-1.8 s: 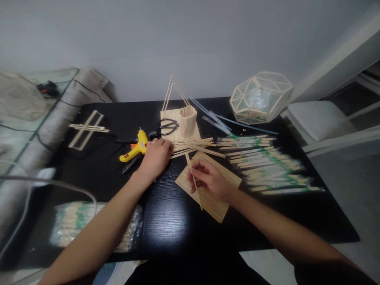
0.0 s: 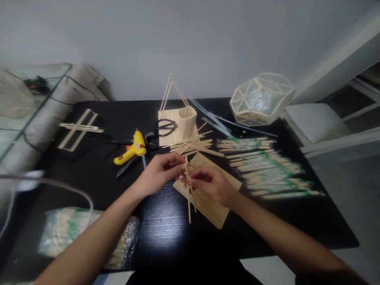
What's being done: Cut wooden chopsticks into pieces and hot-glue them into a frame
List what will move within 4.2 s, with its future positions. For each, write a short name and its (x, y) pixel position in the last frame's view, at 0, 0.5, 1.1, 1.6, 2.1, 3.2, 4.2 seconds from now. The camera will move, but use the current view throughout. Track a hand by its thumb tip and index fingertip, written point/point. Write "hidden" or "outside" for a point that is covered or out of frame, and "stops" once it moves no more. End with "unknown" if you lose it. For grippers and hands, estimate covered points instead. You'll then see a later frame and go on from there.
wooden chopstick with a short piece glued on: (192, 186) (192, 181) (190, 183) (189, 183) (189, 185) (192, 195) (194, 200)
plain wooden chopstick: (188, 190) (185, 179) (186, 183) (186, 184) (186, 185) (189, 197) (191, 200)
right hand: (188, 183)/(188, 182) (189, 175)/(191, 172) (187, 176)/(189, 175) (187, 177)/(189, 176) (186, 180)/(189, 177) (190, 173)/(190, 170) (188, 175)/(189, 173)

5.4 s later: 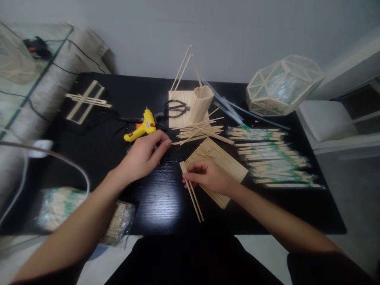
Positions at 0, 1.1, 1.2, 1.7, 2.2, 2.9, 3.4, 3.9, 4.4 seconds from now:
wooden chopstick with a short piece glued on: (194, 192) (183, 192) (183, 190) (183, 190) (185, 181) stops
plain wooden chopstick: (191, 192) (181, 194) (182, 193) (182, 193) (184, 184) stops
flat panel of glued chopsticks: (216, 172) (216, 172) (214, 169) (223, 166) stops
left hand: (171, 143)/(168, 150) (165, 167)/(168, 171) (165, 170)/(167, 173) (159, 180)/(164, 177) (161, 178)/(162, 180) (162, 178)/(163, 183) (159, 177)/(160, 183) (163, 174)/(163, 182) (162, 174)/(164, 180)
right hand: (180, 177)/(184, 179) (176, 178)/(175, 180) (181, 175)/(179, 177) (200, 176)/(189, 174) (174, 182)/(170, 181) stops

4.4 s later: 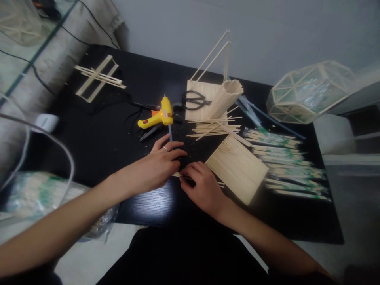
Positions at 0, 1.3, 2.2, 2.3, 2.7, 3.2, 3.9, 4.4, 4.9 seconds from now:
wooden chopstick with a short piece glued on: (199, 178) (200, 178) (202, 179) (201, 178) (196, 178) (184, 184) (181, 182) (179, 182) (192, 180)
plain wooden chopstick: (198, 181) (199, 181) (201, 182) (200, 181) (195, 182) (184, 188) (182, 184) (182, 183) (195, 179)
left hand: (174, 167)/(176, 173) (178, 172)/(179, 173) (178, 171)/(183, 172) (178, 172)/(183, 172) (176, 177)/(175, 179) (168, 135)/(161, 148) (150, 129)/(151, 115) (153, 127)/(155, 115) (160, 121)/(157, 114)
right hand: (183, 175)/(180, 177) (183, 176)/(180, 177) (182, 173)/(180, 177) (184, 172)/(182, 176) (187, 181)/(185, 177) (172, 195)/(170, 196) (178, 193)/(178, 197) (182, 191)/(182, 196) (200, 177)/(194, 182)

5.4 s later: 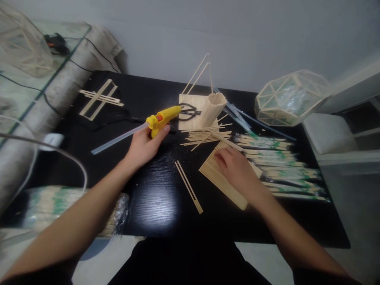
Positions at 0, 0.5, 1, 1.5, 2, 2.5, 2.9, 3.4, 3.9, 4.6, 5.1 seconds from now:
yellow hot glue gun: (161, 120) (162, 129) (161, 130) (164, 137) (162, 131) (160, 128) (156, 125) (157, 126) (161, 133) (167, 145) (169, 146)
wooden chopstick with a short piece glued on: (188, 188) (188, 188) (188, 188) (188, 188) (188, 188) (188, 188) (188, 188) (189, 190) (193, 186) (193, 182) (193, 183)
plain wooden chopstick: (190, 186) (190, 186) (190, 186) (190, 186) (190, 186) (190, 186) (190, 186) (191, 188) (195, 184) (195, 179) (195, 180)
short cut chopstick piece: hidden hidden (206, 150) (199, 151) (185, 166) (186, 165) (178, 165) stops
left hand: (167, 127)/(166, 126) (168, 137)/(164, 140) (165, 136)/(161, 145) (168, 140)/(165, 152) (167, 134)/(164, 146) (165, 131)/(163, 143) (162, 127)/(161, 140) (163, 127)/(161, 141) (172, 141)/(167, 148) (178, 155)/(175, 154) (178, 155)/(175, 155)
right hand: (222, 157)/(216, 158) (221, 157)/(215, 157) (207, 153)/(206, 153) (197, 157)/(199, 145) (194, 160)/(194, 154) (186, 171)/(181, 160) (181, 169)/(175, 161) (183, 176)/(175, 170) (185, 180)/(179, 176) (185, 176)/(178, 175) (185, 176)/(177, 174)

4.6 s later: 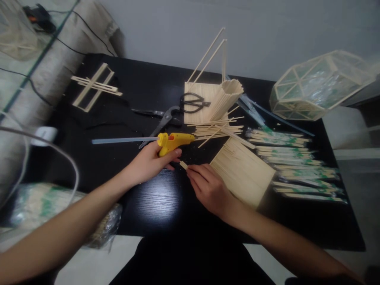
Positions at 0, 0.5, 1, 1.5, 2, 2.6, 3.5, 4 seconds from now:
yellow hot glue gun: (173, 142) (174, 142) (175, 143) (163, 147) (159, 148) (164, 153) (168, 155) (168, 154)
left hand: (185, 153)/(180, 151) (184, 152)/(180, 152) (185, 153)/(181, 152) (167, 154)/(162, 160) (161, 155)/(152, 160) (168, 159)/(156, 164) (173, 161)/(159, 166) (173, 161)/(158, 165)
right hand: (191, 175)/(183, 173) (192, 175)/(182, 172) (191, 175)/(181, 172) (191, 171)/(186, 171) (192, 171)/(189, 169) (191, 171)/(189, 170) (191, 171)/(192, 165) (191, 171)/(192, 166)

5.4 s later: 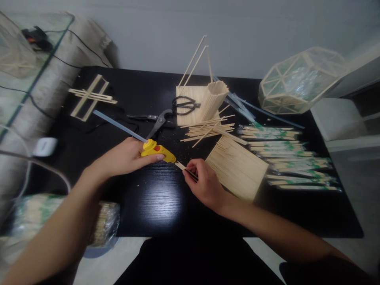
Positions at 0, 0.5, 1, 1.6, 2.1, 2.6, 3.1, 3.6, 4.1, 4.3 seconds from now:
yellow hot glue gun: (157, 151) (156, 152) (156, 151) (157, 150) (159, 152) (164, 156) (165, 157) (161, 154) (157, 153) (155, 151)
left hand: (162, 157)/(143, 164) (161, 157)/(148, 163) (159, 158)/(146, 162) (161, 157)/(145, 163) (163, 158)/(151, 163) (170, 162)/(154, 167) (169, 163)/(155, 168) (166, 161)/(154, 165) (160, 160)/(145, 166) (159, 159)/(141, 165)

